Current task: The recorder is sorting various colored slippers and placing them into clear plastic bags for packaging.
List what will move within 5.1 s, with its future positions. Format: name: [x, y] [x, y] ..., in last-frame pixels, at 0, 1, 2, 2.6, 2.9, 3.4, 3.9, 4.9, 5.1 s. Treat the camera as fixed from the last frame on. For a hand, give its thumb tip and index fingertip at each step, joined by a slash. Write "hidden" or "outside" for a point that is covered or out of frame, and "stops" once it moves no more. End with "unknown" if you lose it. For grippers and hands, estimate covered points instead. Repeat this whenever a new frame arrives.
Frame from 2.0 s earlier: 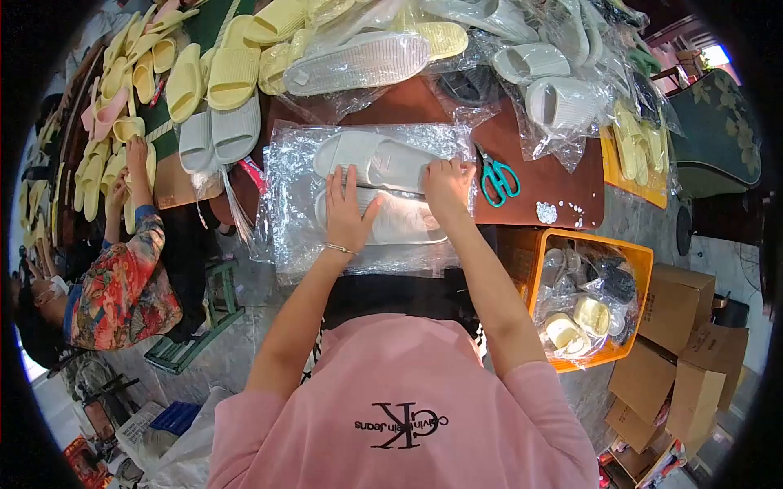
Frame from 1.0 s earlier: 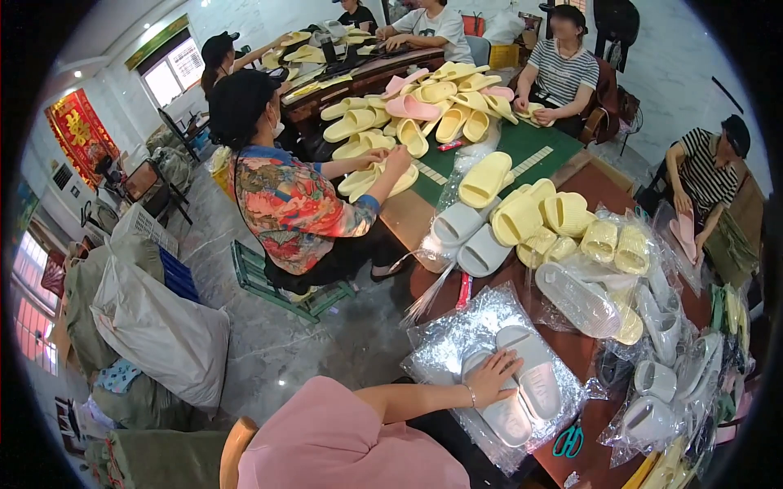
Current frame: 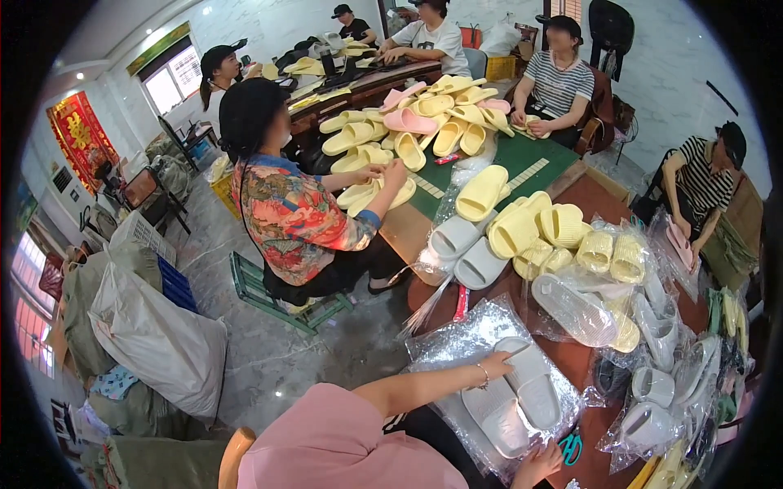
pair of gray slippers: [514, 396] [550, 193] [533, 192] stops
pair of yellow slippers: [611, 254] [611, 254] [613, 255] [610, 253] [566, 331] [513, 369] [507, 367] [502, 378] [525, 403]
clear plastic bag: [614, 251] [614, 251] [616, 255] [613, 252] [563, 332] [506, 372] [497, 370] [491, 375] [511, 385]
left hand: [515, 366]/[516, 358] [498, 188]/[508, 188] [598, 289]/[613, 258] [582, 264]/[584, 256] [514, 333]/[534, 344] [449, 345]/[450, 322] [459, 337]/[447, 322] [473, 331]/[470, 334] [479, 326]/[477, 330]
right hand: [537, 445]/[551, 441] [500, 424]/[512, 407] [486, 426]/[503, 406] [490, 427]/[506, 407] [494, 426]/[508, 408] [559, 416]/[562, 413] [519, 390]/[535, 369] [501, 394]/[507, 380] [517, 420]/[524, 409]

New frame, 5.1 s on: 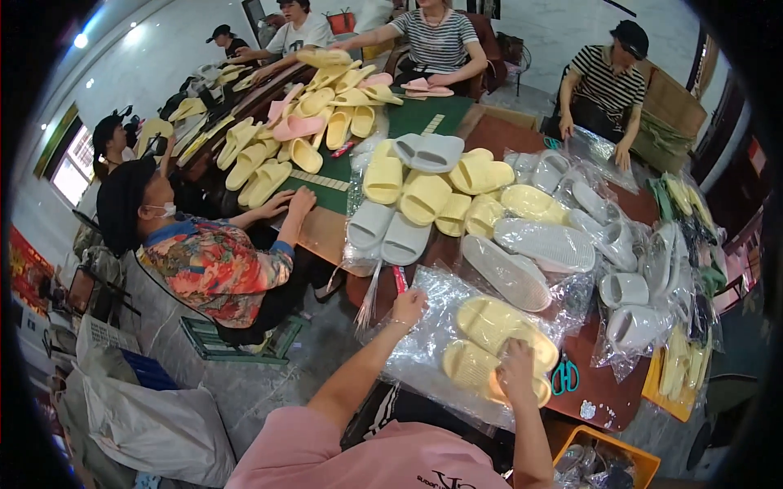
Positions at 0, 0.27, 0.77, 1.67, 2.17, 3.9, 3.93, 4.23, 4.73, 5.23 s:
pair of yellow slippers: [499, 350] [555, 379] [495, 332] [502, 351] [503, 351] [459, 330] [459, 330] [442, 330] [445, 347] [507, 358]
clear plastic bag: [480, 337] [462, 336] [426, 353] [442, 338] [444, 339] [457, 347] stops
left hand: [425, 295]/[425, 299] [426, 292]/[426, 293] [438, 292]/[436, 292] [416, 338]/[409, 336] [441, 345]/[428, 336] [391, 341]/[386, 342] [390, 341]/[386, 343] [387, 343]/[383, 342] [390, 335]/[379, 312] [378, 339]/[369, 326]
right hand: [499, 368]/[501, 356] [561, 398]/[565, 382] [506, 354]/[508, 339] [507, 359]/[514, 350] [506, 358]/[514, 351] [464, 335]/[468, 327] [465, 335]/[469, 327] [443, 334]/[447, 325] [447, 352]/[451, 344] [513, 370]/[516, 358]

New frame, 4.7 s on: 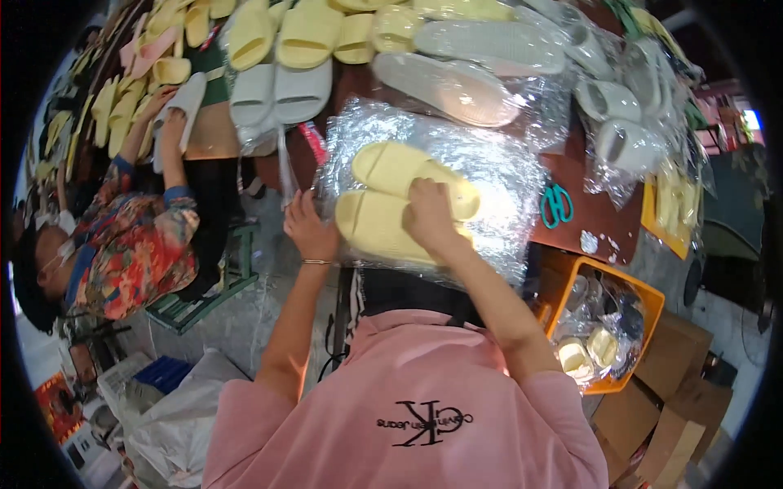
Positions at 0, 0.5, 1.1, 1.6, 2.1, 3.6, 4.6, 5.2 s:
pair of yellow slippers: [404, 203] [484, 198] [471, 201] [429, 198] [442, 201] stops
clear plastic bag: [422, 196] [419, 198] [420, 195] [420, 195] [435, 195] stops
left hand: [334, 211]/[309, 190] [324, 217]/[310, 206] [365, 204]/[338, 188] [332, 206]/[311, 185] [353, 203]/[340, 173] [455, 176]/[456, 149] unknown
right hand: [408, 209]/[409, 198] [495, 212]/[496, 197] [476, 209]/[480, 198] [447, 211]/[444, 197] [446, 208]/[446, 195] [492, 197]/[495, 195] [490, 200]/[493, 198] [494, 205]/[496, 203]

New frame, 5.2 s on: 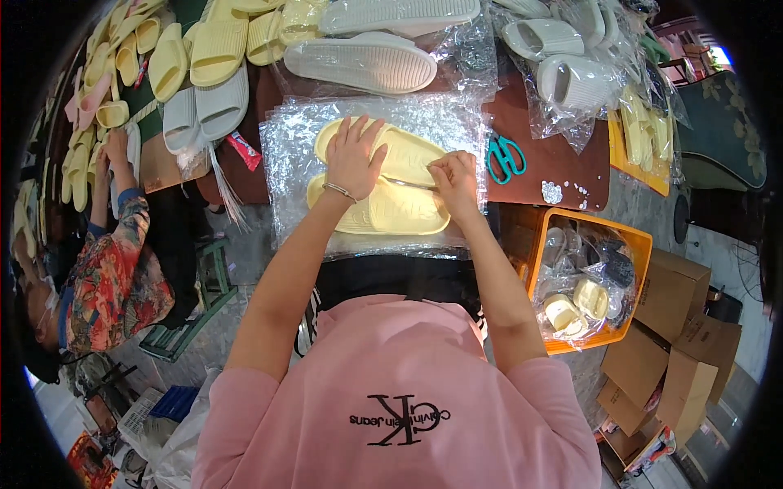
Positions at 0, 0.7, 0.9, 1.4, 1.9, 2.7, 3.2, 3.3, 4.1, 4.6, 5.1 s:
pair of yellow slippers: [379, 178] [383, 177] [376, 175] [373, 165] [174, 8] [172, 30] stops
pair of gray slippers: [377, 42] [377, 42] [377, 42] [377, 42] [377, 42] [375, 36] [368, 36] [372, 36] [295, 44] [265, 85] [243, 93]
clear plastic bag: [395, 49] [395, 49] [395, 49] [395, 49] [395, 49] [391, 42] [377, 42] [381, 42] [276, 50] [223, 112] [200, 123]
left hand: [383, 149]/[379, 122] [381, 147]/[374, 120] [336, 160]/[328, 140] [331, 155]/[337, 153] [136, 45]/[148, 31] [452, 57]/[413, 12] [421, 50]/[391, 13] [421, 46]/[390, 14] [230, 71]/[248, 41] [197, 141]/[213, 104] [178, 140]/[195, 110]
right hand: [434, 170]/[436, 167] [556, 187]/[559, 190] [562, 182]/[566, 182] [465, 156]/[459, 149] [457, 160]/[456, 152] [442, 169]/[444, 157] [436, 175]/[440, 155] [437, 176]/[441, 158] [420, 144]/[427, 129] [323, 65]/[336, 52] [262, 90]/[254, 75]

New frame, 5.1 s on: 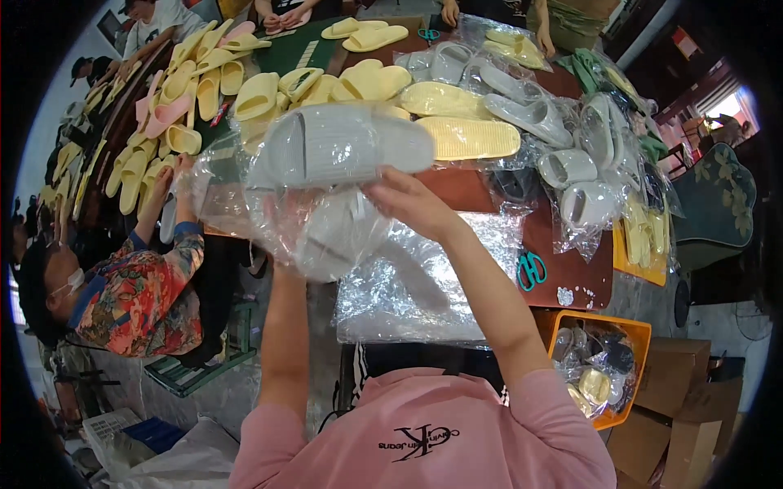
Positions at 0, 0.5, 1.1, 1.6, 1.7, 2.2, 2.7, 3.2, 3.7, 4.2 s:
pair of gray slippers: [343, 181] [482, 242] [506, 251] [541, 256] [556, 262] [530, 252] [431, 270] [419, 255] [463, 245] [462, 244]
clear plastic bag: [300, 193] [424, 235] [443, 240] [437, 244] [435, 246] [415, 265] [428, 266] [428, 268] [416, 271] [417, 272]
left hand: [272, 199]/[293, 178] [324, 224]/[359, 219] [357, 241]/[375, 243] [331, 252]/[331, 256] [326, 255]/[328, 258] [325, 287]/[324, 287] [349, 292]/[354, 277] [373, 272]/[367, 246] [368, 272]/[360, 244] [372, 229]/[355, 203]
right hand: [377, 189]/[364, 172] [488, 255]/[483, 250] [510, 263]/[512, 251] [546, 270]/[551, 259] [564, 275]/[571, 264] [562, 314]/[563, 266] [441, 281]/[452, 261] [425, 256]/[432, 254] [465, 237]/[481, 232] [466, 237]/[480, 235]

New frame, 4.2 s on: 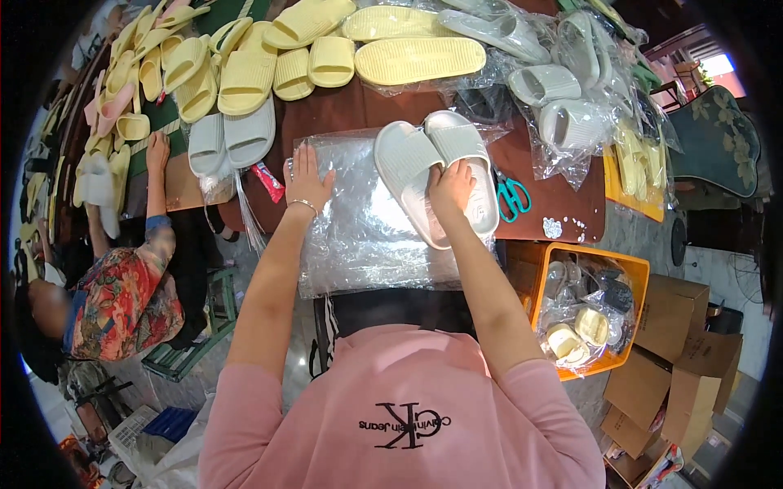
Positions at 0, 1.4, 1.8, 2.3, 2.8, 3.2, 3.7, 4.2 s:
pair of gray slippers: [434, 175] [404, 214] stops
left hand: [330, 171]/[308, 146] [377, 199]/[367, 172] [402, 196]/[391, 167] stops
right hand: [435, 167]/[452, 164] [463, 200]/[465, 196] [460, 199]/[460, 197] [458, 201]/[459, 198] [459, 201]/[458, 195] [459, 201]/[457, 196] [459, 205]/[460, 202] [549, 222]/[550, 223]

